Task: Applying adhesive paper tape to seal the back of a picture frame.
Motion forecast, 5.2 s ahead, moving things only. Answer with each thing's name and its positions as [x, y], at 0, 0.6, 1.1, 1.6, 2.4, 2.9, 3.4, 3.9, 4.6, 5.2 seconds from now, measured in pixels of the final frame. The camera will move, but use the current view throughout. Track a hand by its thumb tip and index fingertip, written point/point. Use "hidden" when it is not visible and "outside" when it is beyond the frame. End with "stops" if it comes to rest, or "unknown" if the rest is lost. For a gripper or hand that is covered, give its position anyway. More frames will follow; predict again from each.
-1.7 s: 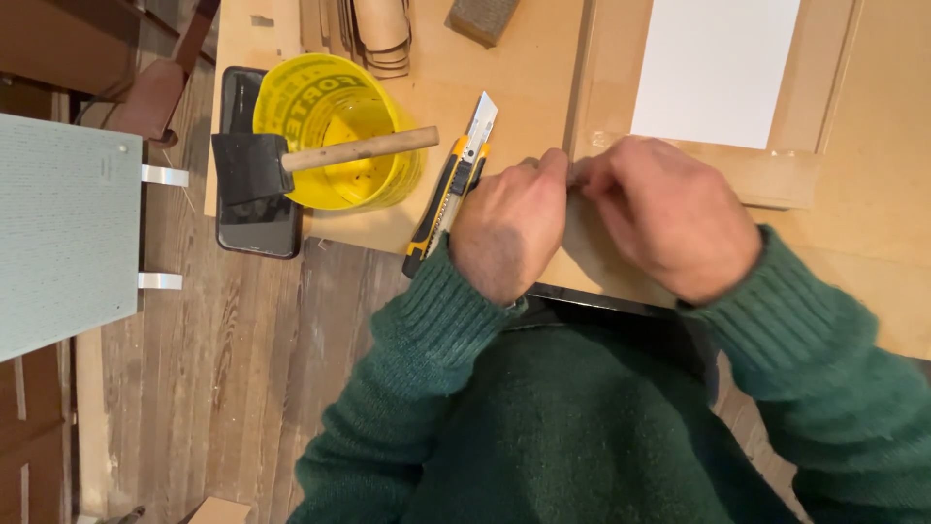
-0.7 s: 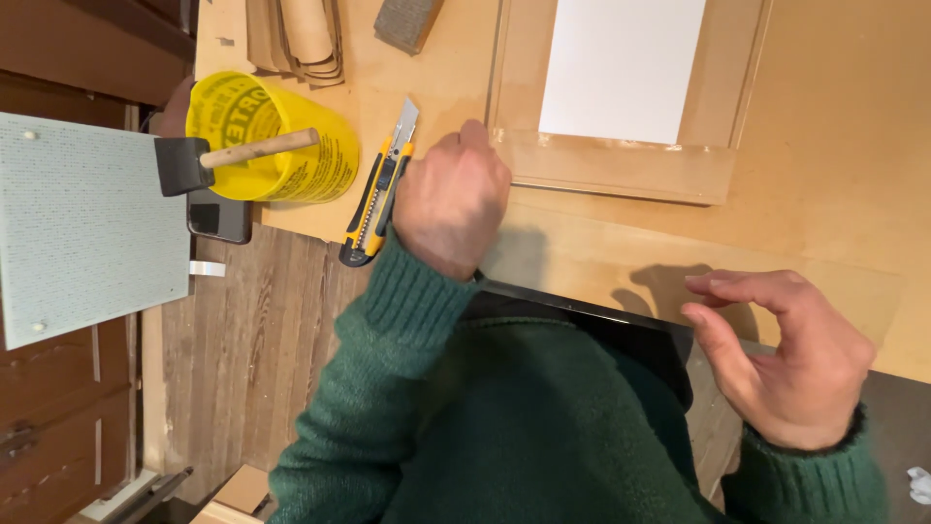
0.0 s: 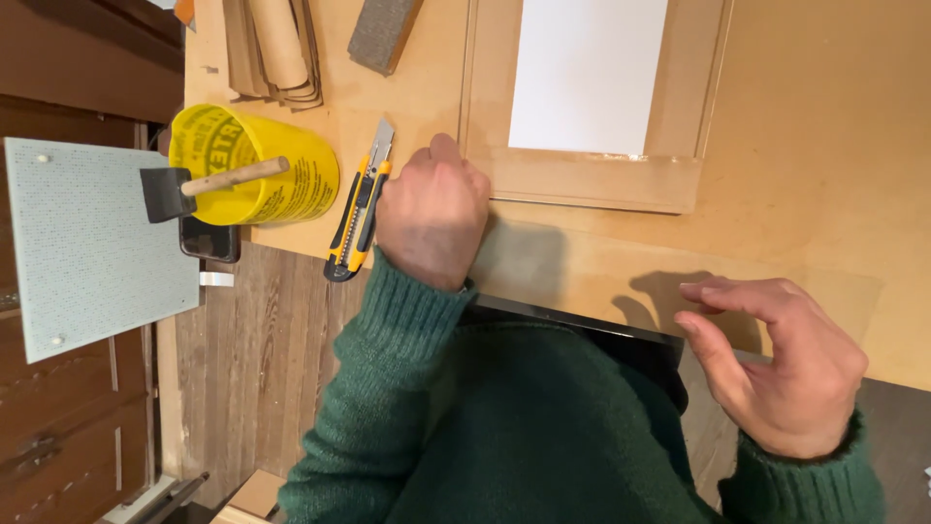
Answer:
left hand: [466, 158]/[447, 165] [467, 149]/[447, 156] [451, 182]/[435, 197] [484, 261]/[462, 271] [493, 276]/[476, 267] [500, 280]/[486, 259] [506, 288]/[491, 264] [508, 292]/[493, 269] [509, 298]/[492, 277] [498, 315]/[475, 309]
right hand: [685, 305]/[719, 290] [677, 302]/[708, 287] [700, 210]/[727, 226] [682, 189]/[701, 208] [672, 173]/[695, 205] [687, 166]/[709, 209] [679, 170]/[700, 205] [681, 164]/[701, 191] [685, 187]/[721, 180] [432, 59]/[402, 27]

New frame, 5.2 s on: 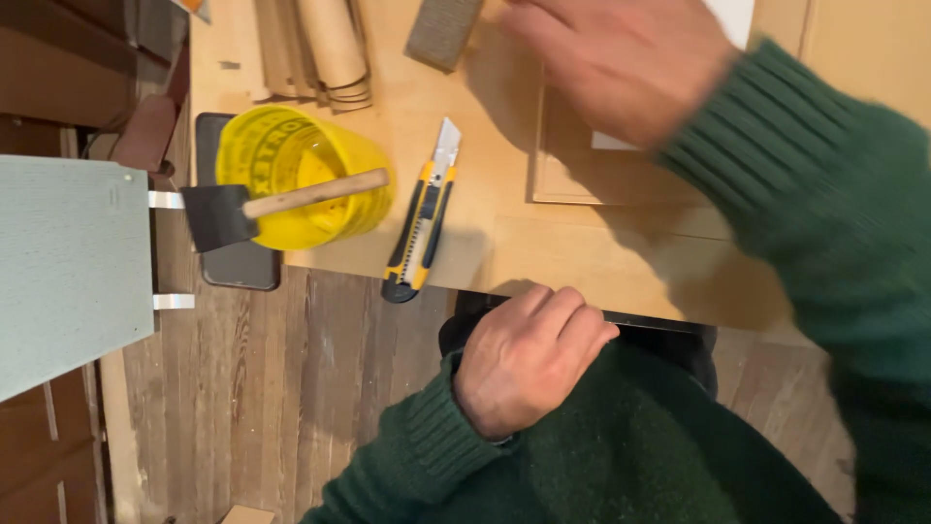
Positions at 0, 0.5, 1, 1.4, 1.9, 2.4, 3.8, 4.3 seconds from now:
wooden block: [444, 29] [509, 18] [681, 167] [660, 159] [623, 166] [666, 173] [824, 132] [807, 202]
left hand: [613, 336]/[588, 331] [570, 308]/[539, 310] [539, 207]/[530, 152] [546, 194]/[539, 132] [583, 210]/[594, 115] [631, 203]/[654, 153] [705, 191]/[745, 124] [605, 191]/[620, 104]
right hand: [542, 50]/[514, 11] [597, 29]/[581, 2] [716, 204]/[730, 166] [699, 193]/[685, 153] [717, 189]/[738, 115] [722, 260]/[817, 107] [780, 243]/[875, 108] [761, 213]/[771, 163]

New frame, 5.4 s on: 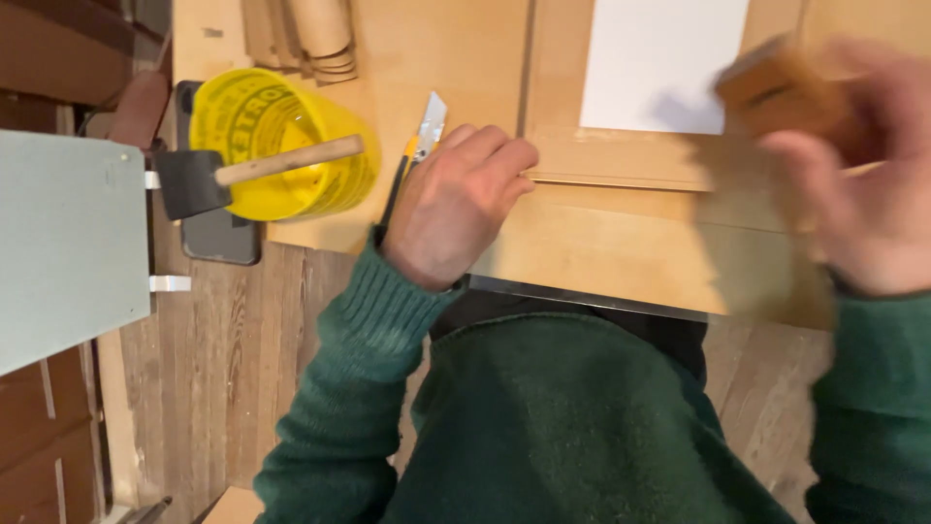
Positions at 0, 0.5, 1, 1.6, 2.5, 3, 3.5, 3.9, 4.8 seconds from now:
wooden block: [793, 102] [928, 150] stops
dark gray cloth: hidden hidden [888, 172] [538, 148] [594, 161] [720, 182] [877, 197] [822, 165] [839, 194]
left hand: [530, 189]/[528, 163] [520, 190]/[521, 177] [502, 187]/[513, 158] [504, 174]/[502, 116] [476, 170]/[494, 127] [513, 139]/[511, 134] [533, 173]/[498, 170] [627, 258]/[631, 225] [640, 253]/[662, 220]

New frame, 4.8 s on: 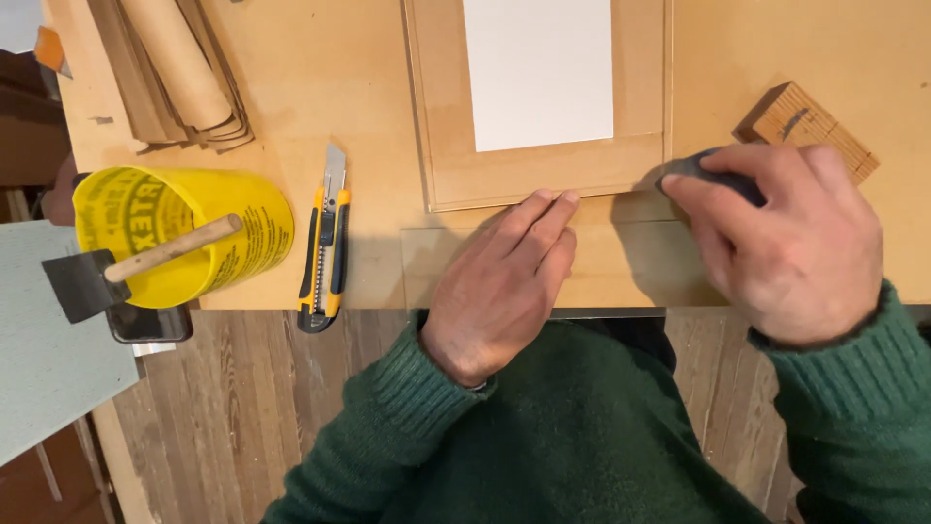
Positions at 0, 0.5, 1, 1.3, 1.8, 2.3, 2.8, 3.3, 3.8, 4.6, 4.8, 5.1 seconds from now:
dark gray cloth: [720, 178] [696, 182] [796, 150] [777, 127] [647, 136] [521, 97] [866, 82] [911, 69] stops
left hand: [551, 265]/[564, 230] [552, 269]/[560, 233] [558, 269]/[560, 240] [561, 271]/[561, 240] [556, 273]/[560, 243] [552, 280]/[551, 266] [560, 278]/[556, 247] [554, 277]/[554, 245] [542, 270]/[543, 237] [430, 196]/[408, 158] [435, 182]/[391, 124] [412, 98]/[376, 41]
right hand: [698, 194]/[684, 172] [702, 201]/[676, 182] [761, 167]/[738, 136] [797, 149]/[790, 122] [651, 172]/[626, 147] [505, 167]/[482, 146] [801, 96]/[824, 81] [651, 182]/[702, 173] [662, 175]/[699, 170] [703, 165]/[718, 147] [716, 99]/[718, 61] outside

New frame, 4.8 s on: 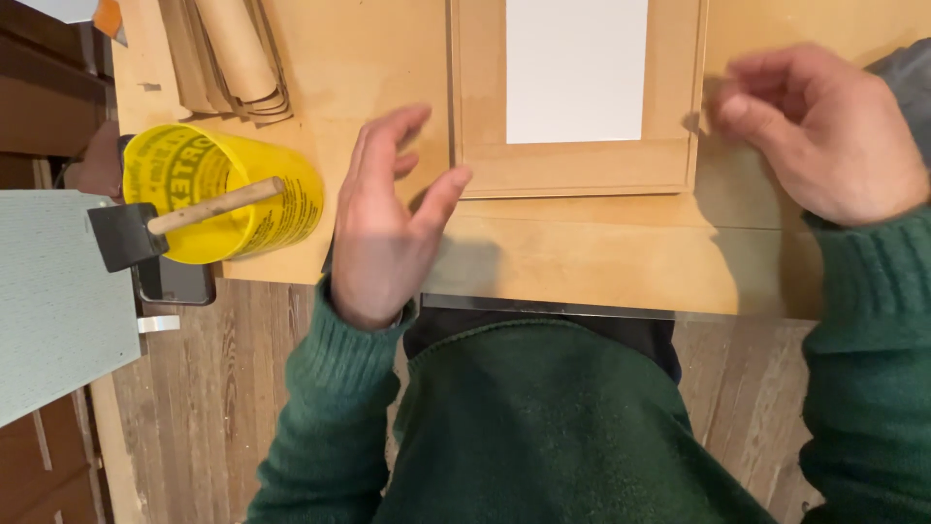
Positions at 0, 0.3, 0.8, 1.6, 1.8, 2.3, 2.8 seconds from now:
picture frame with white backing and brown tape: [576, 73] [576, 73] outside [597, 316] [623, 389] [632, 421] [736, 368]
left hand: [454, 169]/[419, 111] [441, 88]/[411, 37] [413, 79]/[422, 46] [448, 347]/[416, 193] [517, 401]/[520, 255] [576, 481]/[601, 334] [590, 445]/[587, 411]
right hand: [724, 116]/[728, 81] [782, 16]/outside outside [652, 502]/[627, 369] outside/[629, 471] [694, 389]/[699, 324] [809, 398]/[821, 369]

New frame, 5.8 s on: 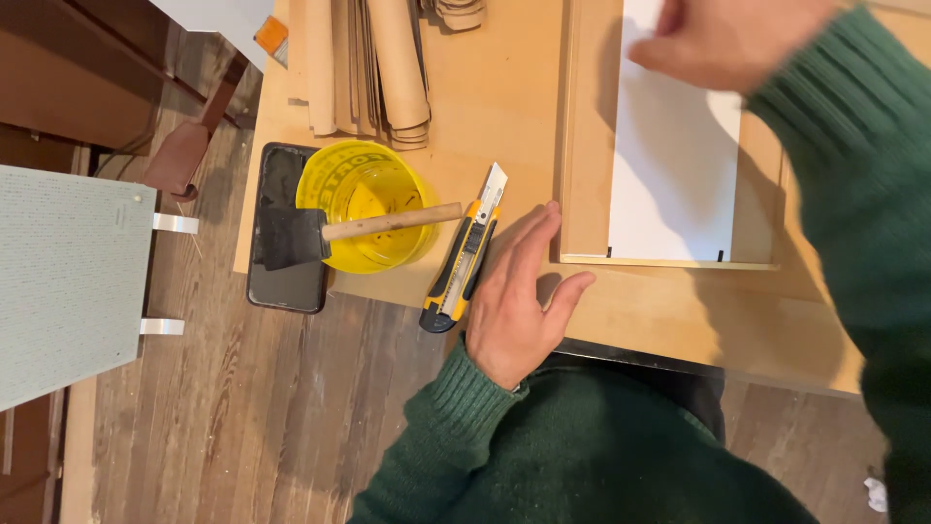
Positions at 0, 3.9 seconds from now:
left hand: [587, 277]/[547, 207] [571, 258]/[554, 221]

